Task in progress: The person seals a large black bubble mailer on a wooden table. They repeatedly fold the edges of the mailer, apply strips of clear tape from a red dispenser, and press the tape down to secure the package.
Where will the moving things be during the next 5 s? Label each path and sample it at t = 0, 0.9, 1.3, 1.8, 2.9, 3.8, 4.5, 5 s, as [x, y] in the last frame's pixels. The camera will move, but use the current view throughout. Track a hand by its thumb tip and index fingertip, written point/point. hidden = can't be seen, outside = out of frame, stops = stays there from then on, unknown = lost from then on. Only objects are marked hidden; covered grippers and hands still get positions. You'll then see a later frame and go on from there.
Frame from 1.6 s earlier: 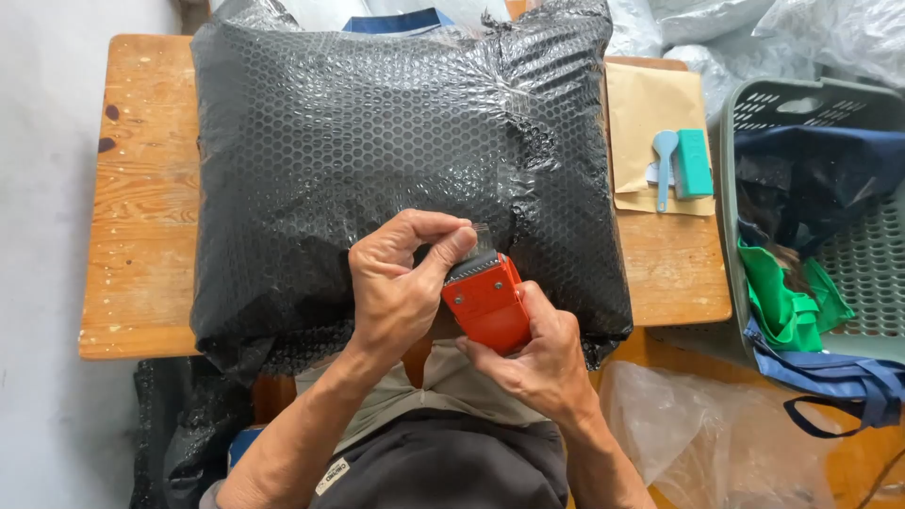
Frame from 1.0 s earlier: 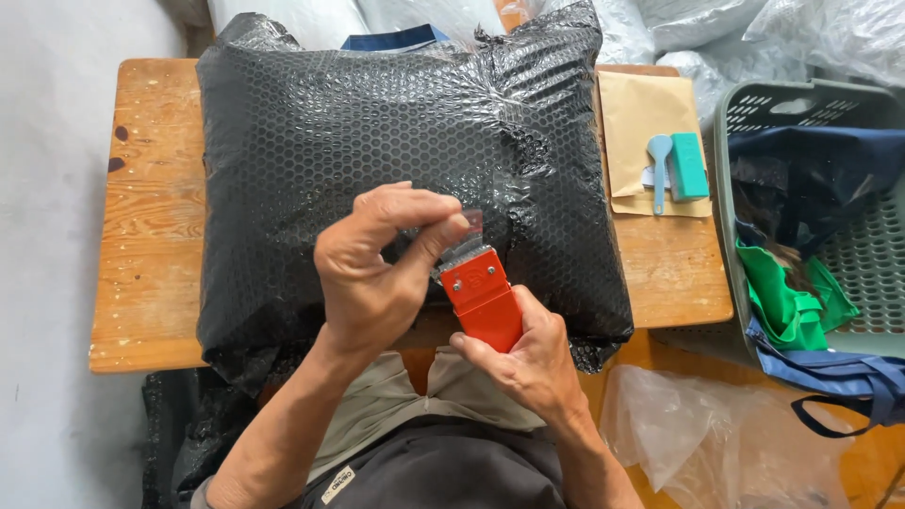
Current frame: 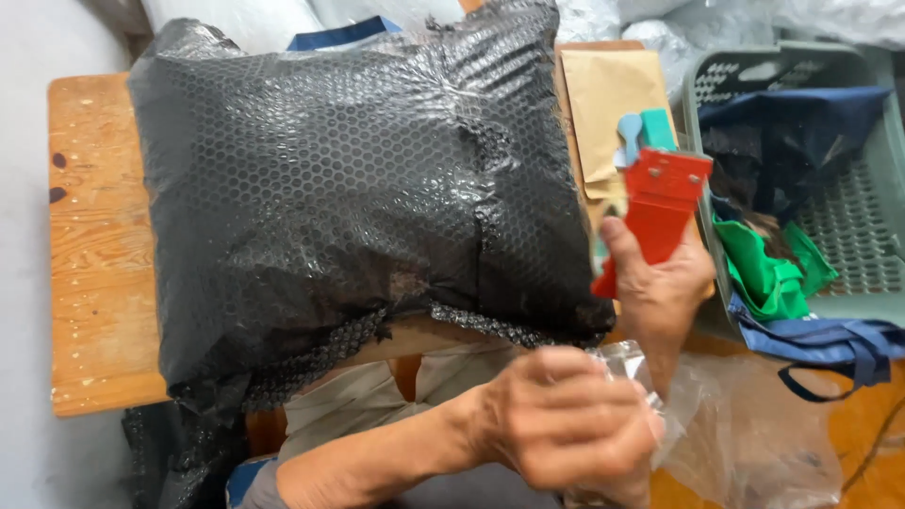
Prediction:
large black bubble mailer: [365, 201] [365, 201] [365, 201] [365, 201] [328, 154] [352, 160] [352, 160] [343, 144]
red tape dispenser: [653, 215] [639, 250] stops
strip of clear tape: [626, 368] [479, 296] [463, 322] [635, 285] [573, 301] [586, 311] hidden hidden
left hand: [626, 439]/[646, 424] [416, 305]/[432, 277] [440, 361]/[439, 321] [315, 292]/[212, 241] [400, 288]/[356, 246] [426, 279]/[397, 247] [492, 236]/[495, 239] [499, 237]/[499, 239]
right hand: [606, 217]/[626, 217] [560, 297]/[552, 269] [484, 336]/[486, 334] [630, 304]/[644, 276] [581, 310]/[589, 306] [583, 301]/[588, 318] [529, 300]/[566, 267] [534, 254]/[530, 241]

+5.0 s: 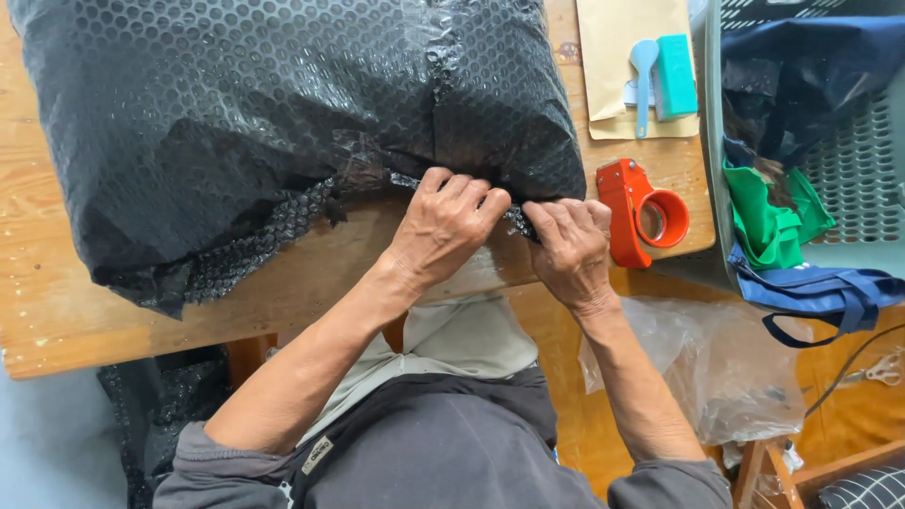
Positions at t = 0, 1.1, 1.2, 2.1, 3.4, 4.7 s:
large black bubble mailer: [304, 82] [299, 62] [299, 60] [293, 66] [294, 61] [296, 74]
left hand: [491, 199]/[491, 201] [471, 188]/[477, 189] [467, 184]/[476, 184] [471, 179]/[479, 178] [518, 226]/[518, 223] [533, 239]/[531, 249]
right hand: [529, 218]/[525, 203] [531, 203]/[531, 196] [535, 199]/[535, 190] [548, 207]/[563, 208] [546, 208]/[558, 199] [547, 211]/[548, 199]

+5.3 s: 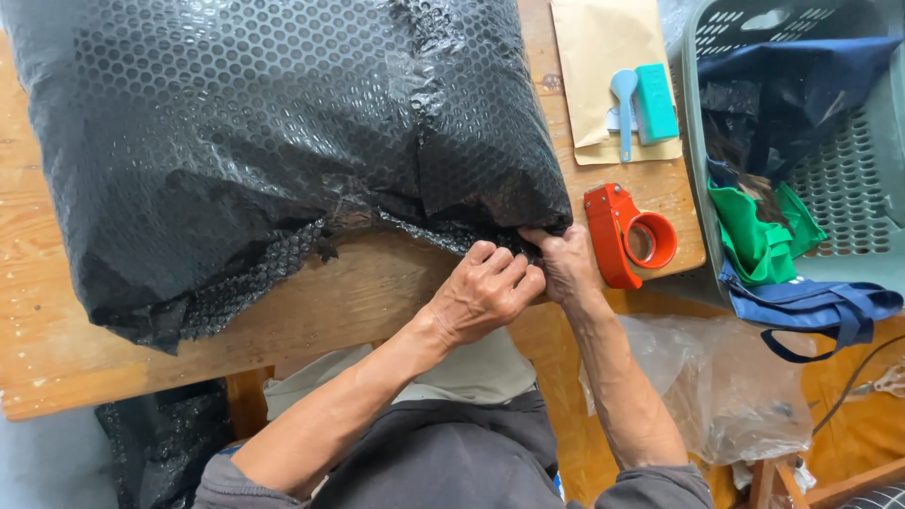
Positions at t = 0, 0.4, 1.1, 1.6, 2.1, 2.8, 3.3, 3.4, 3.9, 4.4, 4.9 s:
left hand: [531, 277]/[528, 278] [532, 271]/[541, 264] [552, 244]/[548, 244] [535, 211]/[549, 205] [550, 206]/[551, 181] [456, 195]/[469, 186] [451, 180]/[464, 183] [452, 180]/[463, 183] [473, 177]/[490, 166] [502, 191]/[513, 173] [437, 166]/[431, 135]
right hand: [528, 238]/[533, 234] [552, 245]/[553, 236] [558, 227]/[570, 228] [537, 222]/[551, 216] [536, 213]/[548, 216] [537, 203]/[547, 214] [520, 213]/[544, 206] [526, 208]/[540, 208] [525, 193]/[550, 200] [523, 195]/[538, 186] [526, 193]/[539, 187]

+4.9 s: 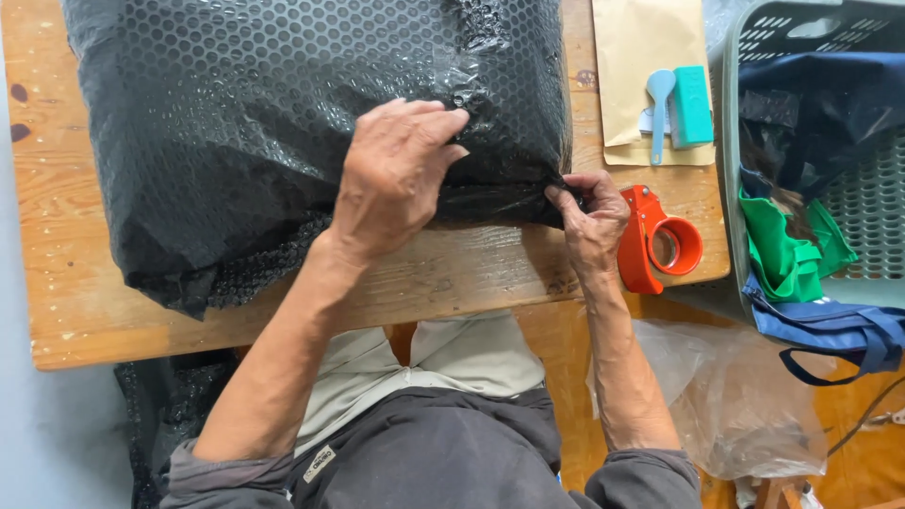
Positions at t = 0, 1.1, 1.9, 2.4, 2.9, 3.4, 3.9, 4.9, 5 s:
large black bubble mailer: [322, 93] [319, 102] [365, 130] [342, 125] [318, 113] [318, 107] [324, 104] [308, 104] [307, 105]
strip of clear tape: hidden hidden hidden [599, 308] [551, 316] [427, 224] [420, 183] [417, 155] [411, 160]
left hand: [469, 154]/[467, 122] [527, 208]/[557, 189] [519, 205]/[553, 179] [521, 210]/[552, 180] [536, 240]/[556, 182] [537, 241]/[544, 178] [490, 226]/[502, 183] [535, 229]/[549, 203] [538, 237]/[539, 202]
right hand: [552, 187]/[566, 181] [558, 182]/[567, 176] [625, 310]/[622, 315] [593, 303]/[592, 310] [536, 323]/[553, 313] [429, 220]/[446, 213] [413, 185]/[430, 174] [398, 161]/[461, 23] [404, 138]/[480, 9]

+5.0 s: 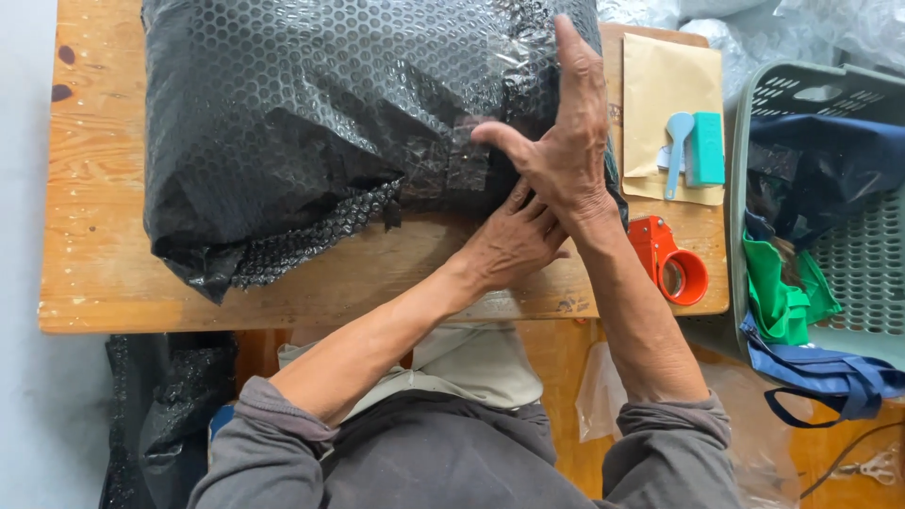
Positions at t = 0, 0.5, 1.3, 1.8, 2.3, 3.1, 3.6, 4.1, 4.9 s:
left hand: [568, 247]/[574, 213] [480, 175]/[445, 55] [470, 135]/[442, 67] [458, 117]/[440, 72] [455, 107]/[440, 68] [333, 244]/[341, 219] [292, 218]/[295, 194] [207, 266]/[184, 266] [223, 271]/[181, 280]
right hand: [464, 135]/[564, 22] [461, 153]/[543, 24] [443, 185]/[523, 64] [399, 240]/[443, 166] [410, 237]/[454, 177] [393, 215]/[369, 204] [336, 214]/[338, 202] [334, 214]/[339, 208] [235, 298]/[197, 269]

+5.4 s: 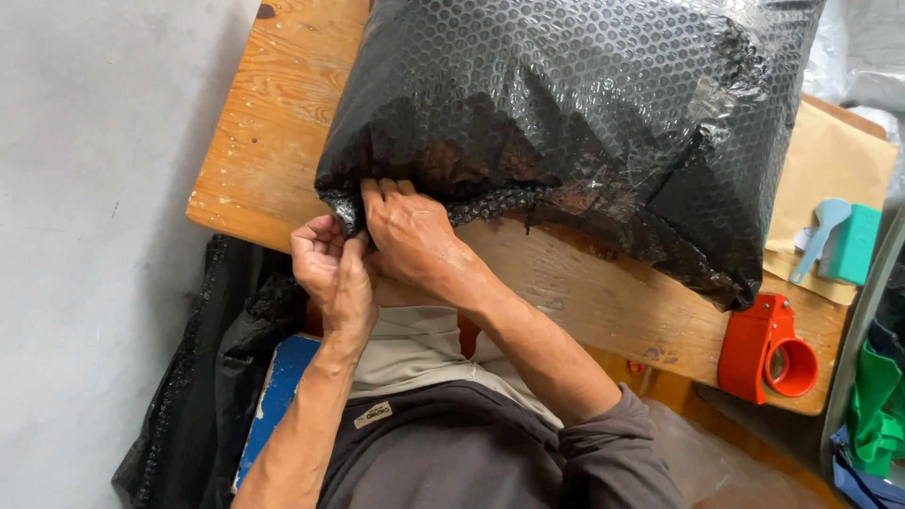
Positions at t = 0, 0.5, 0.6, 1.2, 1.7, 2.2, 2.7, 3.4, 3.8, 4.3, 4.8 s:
large black bubble mailer: [573, 96] [571, 95] [570, 93] [569, 95] [570, 94] [566, 91] [572, 93] [547, 87] [547, 85] [531, 83] [539, 86]
left hand: [357, 234]/[329, 222] [342, 192]/[317, 184] [338, 190]/[318, 181] [341, 185]/[315, 187] [348, 209]/[359, 201] [348, 185]/[341, 187] [341, 174]/[329, 185] [345, 157]/[313, 189] [323, 152]/[296, 183] [296, 145]/[279, 157] [681, 288]/[710, 277]
right hand: [374, 261]/[374, 195] [372, 256]/[374, 196] [381, 246]/[371, 202] [403, 216]/[405, 219] [407, 216]/[404, 220] [473, 205]/[490, 183] [494, 188]/[522, 173] [674, 236]/[701, 230] [681, 265]/[750, 248] [650, 280]/[733, 257] [691, 294]/[716, 284]

